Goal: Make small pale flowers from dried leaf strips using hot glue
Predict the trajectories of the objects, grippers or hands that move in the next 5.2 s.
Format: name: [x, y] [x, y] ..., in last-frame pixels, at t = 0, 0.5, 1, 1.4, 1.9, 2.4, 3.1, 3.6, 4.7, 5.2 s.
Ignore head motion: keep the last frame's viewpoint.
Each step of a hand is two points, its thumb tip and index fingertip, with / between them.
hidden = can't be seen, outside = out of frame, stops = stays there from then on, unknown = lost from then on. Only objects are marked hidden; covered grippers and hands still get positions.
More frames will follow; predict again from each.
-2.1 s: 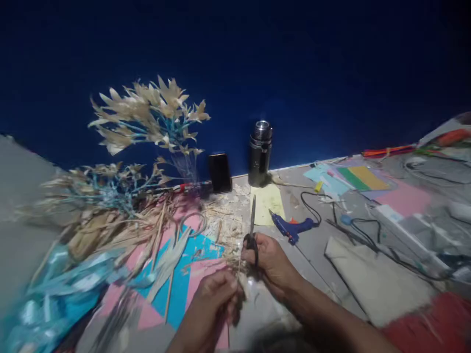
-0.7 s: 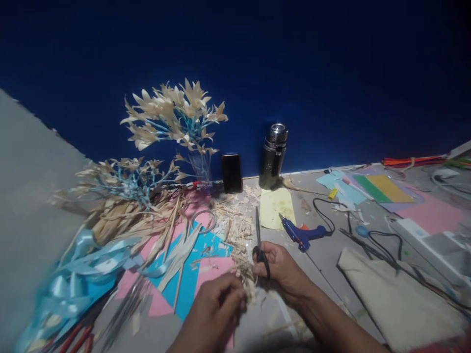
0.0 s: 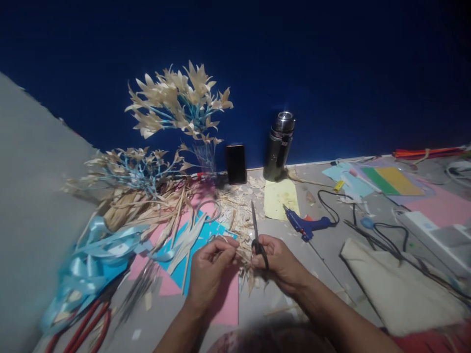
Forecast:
black-handled scissors: [257, 241] [264, 233] [249, 261] [256, 255] [244, 263] [245, 269] [251, 271] stops
small pale dried leaf strip: [230, 243] [226, 239] [214, 233] [211, 240] [203, 241] [223, 247] [245, 250] hidden hidden [259, 234]
left hand: [236, 247]/[234, 259] [226, 236]/[214, 232] [217, 231]/[204, 231] [215, 239]/[201, 239] [197, 240]/[186, 241] [223, 243]/[214, 244] [237, 242]/[228, 243] unknown
right hand: [251, 264]/[256, 254] [258, 249]/[258, 246] [264, 278]/[252, 286] [248, 265]/[261, 269] [257, 276]/[256, 268] [260, 281]/[257, 279] [256, 248]/[258, 257] [264, 253]/[262, 253] [271, 220]/[268, 226] [263, 229]/[260, 229]

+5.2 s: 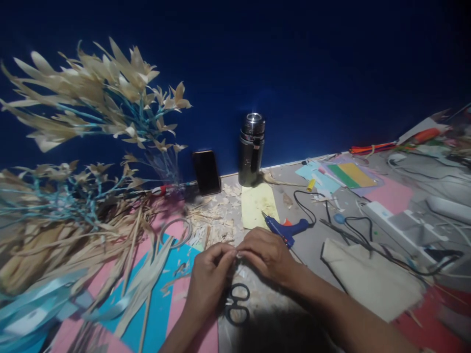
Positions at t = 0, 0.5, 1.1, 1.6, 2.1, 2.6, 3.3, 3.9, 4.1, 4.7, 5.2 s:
small pale dried leaf strip: [237, 257] [241, 264] [239, 256] [242, 248] [241, 256] [242, 255] [241, 263] [242, 260] [244, 263] [244, 265] [243, 269]
left hand: [235, 249]/[237, 260] [236, 247]/[239, 264] [236, 249]/[238, 260] [239, 253]/[238, 255] [244, 258]/[236, 255] [241, 257]/[240, 258] [238, 259]/[243, 259] [240, 256]/[243, 263] [240, 254]/[239, 259] [242, 256]/[239, 255] [238, 259]/[244, 262]
right hand: [241, 251]/[238, 251] [248, 234]/[256, 252] [251, 244]/[245, 246] [249, 244]/[247, 249] [244, 256]/[242, 259] [243, 255]/[243, 259] [244, 262]/[243, 266] [244, 262]/[245, 263] [245, 262]/[245, 263] [243, 263]/[244, 264] [241, 265]/[244, 267]

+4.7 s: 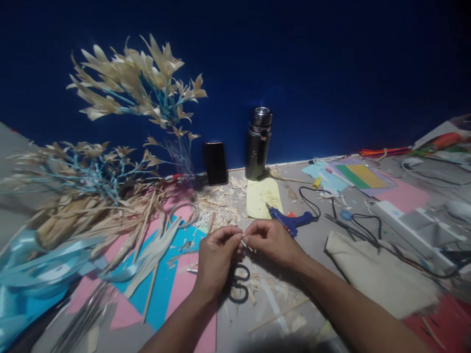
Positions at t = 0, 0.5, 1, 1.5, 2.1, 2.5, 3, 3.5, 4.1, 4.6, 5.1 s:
left hand: [243, 234]/[241, 235] [240, 237]/[245, 240] [240, 237]/[240, 234] [244, 242]/[251, 240] [241, 235]/[241, 235] [245, 238]/[243, 234] [242, 235]/[243, 238] [240, 237]/[242, 239] [241, 236]/[241, 237] [245, 235]/[241, 236] [242, 231]/[240, 241]
right hand: [244, 240]/[245, 242] [242, 240]/[244, 244] [247, 239]/[248, 245] [251, 241]/[252, 248] [242, 239]/[246, 240] [246, 236]/[250, 241] [246, 236]/[250, 239] [246, 238]/[249, 239] [244, 241]/[243, 230] [245, 239]/[242, 234] [246, 241]/[241, 234]

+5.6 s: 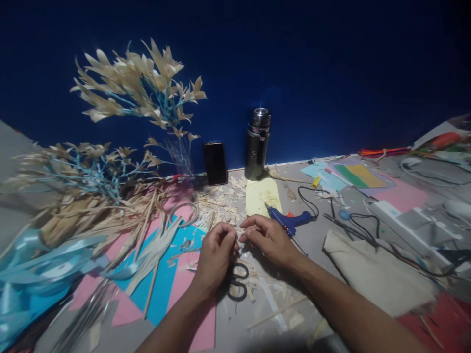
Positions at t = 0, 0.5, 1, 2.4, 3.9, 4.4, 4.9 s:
right hand: [248, 235]/[241, 230] [243, 235]/[238, 234] [249, 233]/[240, 233] [239, 238]/[240, 231] [247, 229]/[245, 233] [246, 229]/[245, 235] [247, 232]/[244, 235]

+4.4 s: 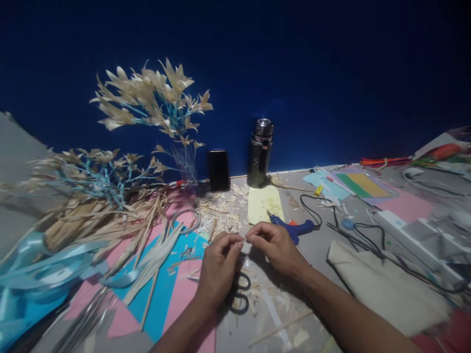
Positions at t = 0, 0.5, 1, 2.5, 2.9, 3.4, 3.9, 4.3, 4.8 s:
left hand: [242, 242]/[246, 245] [241, 239]/[236, 242] [244, 241]/[240, 245] [249, 245]/[242, 252] [249, 245]/[245, 247] [241, 243]/[239, 234] [241, 234]/[244, 231] [240, 236]/[235, 246] [238, 233]/[245, 231]
right hand: [248, 236]/[247, 242] [249, 240]/[246, 243] [245, 245]/[245, 248] [245, 244]/[242, 244] [248, 239]/[246, 241] [251, 242]/[248, 246] [246, 239]/[246, 245] stops

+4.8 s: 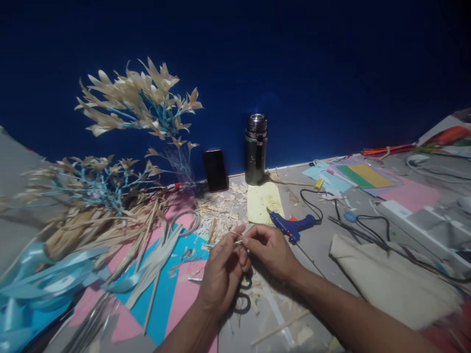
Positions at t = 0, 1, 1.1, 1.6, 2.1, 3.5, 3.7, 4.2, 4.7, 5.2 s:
small pale dried leaf strip: [240, 241] [240, 249] [240, 249] [244, 246] [244, 245] [238, 253] [238, 249] [235, 247] [235, 241] [231, 237]
left hand: [235, 234]/[243, 230] [241, 236]/[235, 250] [237, 234]/[236, 244] [236, 238]/[234, 245] unknown
right hand: [241, 240]/[245, 247] [244, 252]/[243, 255] [245, 250]/[243, 253] [247, 242]/[247, 246] [247, 243]/[248, 249] [243, 253]/[244, 256] [240, 247]/[244, 252] [237, 252]/[241, 255] [238, 247]/[240, 254] [231, 241]/[237, 247]

